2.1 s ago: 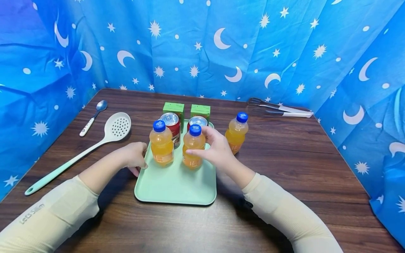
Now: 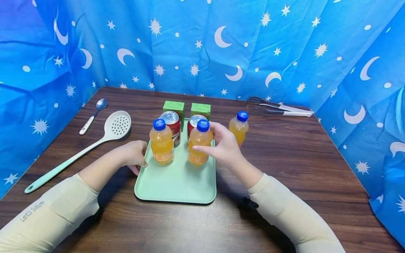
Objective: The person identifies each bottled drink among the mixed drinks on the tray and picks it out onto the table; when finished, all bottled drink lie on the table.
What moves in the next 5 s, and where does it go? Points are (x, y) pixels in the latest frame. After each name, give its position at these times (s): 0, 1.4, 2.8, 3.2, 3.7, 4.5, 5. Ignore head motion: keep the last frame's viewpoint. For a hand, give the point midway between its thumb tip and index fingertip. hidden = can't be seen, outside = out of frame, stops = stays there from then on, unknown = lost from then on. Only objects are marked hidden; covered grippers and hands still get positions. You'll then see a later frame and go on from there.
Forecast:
orange soda bottle with blue cap: (200, 145) (208, 143) (215, 143) (217, 143) (221, 145) (227, 145) (231, 146)
right hand: (200, 135) (209, 135) (216, 134) (218, 135) (222, 136) (230, 135) (233, 136)

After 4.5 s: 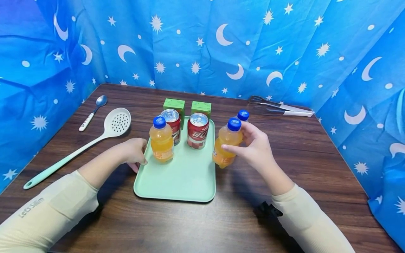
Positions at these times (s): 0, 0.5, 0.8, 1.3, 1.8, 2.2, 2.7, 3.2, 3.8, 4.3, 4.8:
orange soda bottle with blue cap: (228, 144) (231, 145) (234, 146) (239, 146) (244, 145) (247, 146) (252, 146) (256, 145) (260, 144) (262, 141) (262, 141)
right hand: (230, 134) (234, 135) (237, 136) (243, 135) (247, 135) (250, 135) (255, 134) (260, 132) (263, 131) (266, 129) (267, 129)

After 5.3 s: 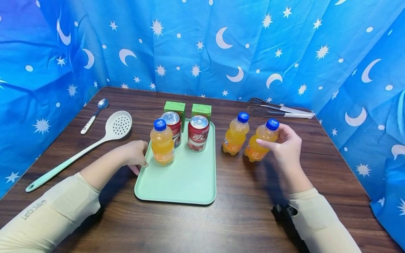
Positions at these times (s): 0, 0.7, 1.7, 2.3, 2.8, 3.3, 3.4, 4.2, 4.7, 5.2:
right hand: (267, 130) (267, 130) (265, 129) (266, 129) (266, 130) (276, 131) (278, 131) (289, 131) (296, 121) (283, 116)

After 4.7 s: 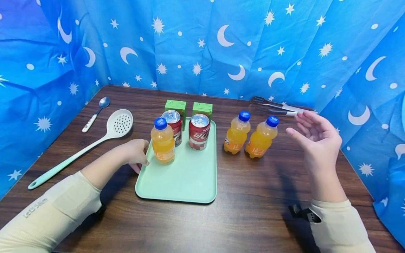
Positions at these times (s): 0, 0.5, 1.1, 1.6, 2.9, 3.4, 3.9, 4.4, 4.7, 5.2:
right hand: (298, 120) (285, 115) (264, 99) (241, 98) (201, 104) (189, 112) (179, 120) (175, 126) (172, 129) (169, 131)

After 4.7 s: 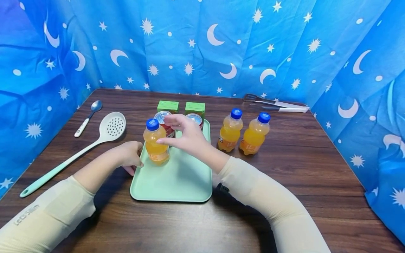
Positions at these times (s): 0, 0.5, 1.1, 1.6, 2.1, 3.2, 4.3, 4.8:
orange soda bottle with blue cap: (156, 143) (156, 143) (156, 143) (156, 143) (156, 143) (157, 143) (163, 145) (165, 146)
right hand: (164, 129) (161, 131) (159, 133) (157, 136) (156, 136) (158, 135) (163, 137) (165, 138)

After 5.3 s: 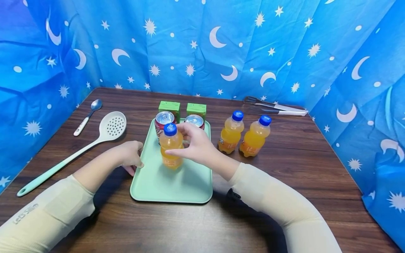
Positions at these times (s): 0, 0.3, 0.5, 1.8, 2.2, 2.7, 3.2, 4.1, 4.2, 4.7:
orange soda bottle with blue cap: (171, 147) (175, 147) (176, 147) (197, 144) (204, 143) (215, 144) (220, 145) (227, 150) (228, 150) (232, 154)
right hand: (172, 140) (174, 139) (176, 139) (199, 136) (207, 135) (219, 136) (224, 136) (232, 140) (233, 141) (237, 145)

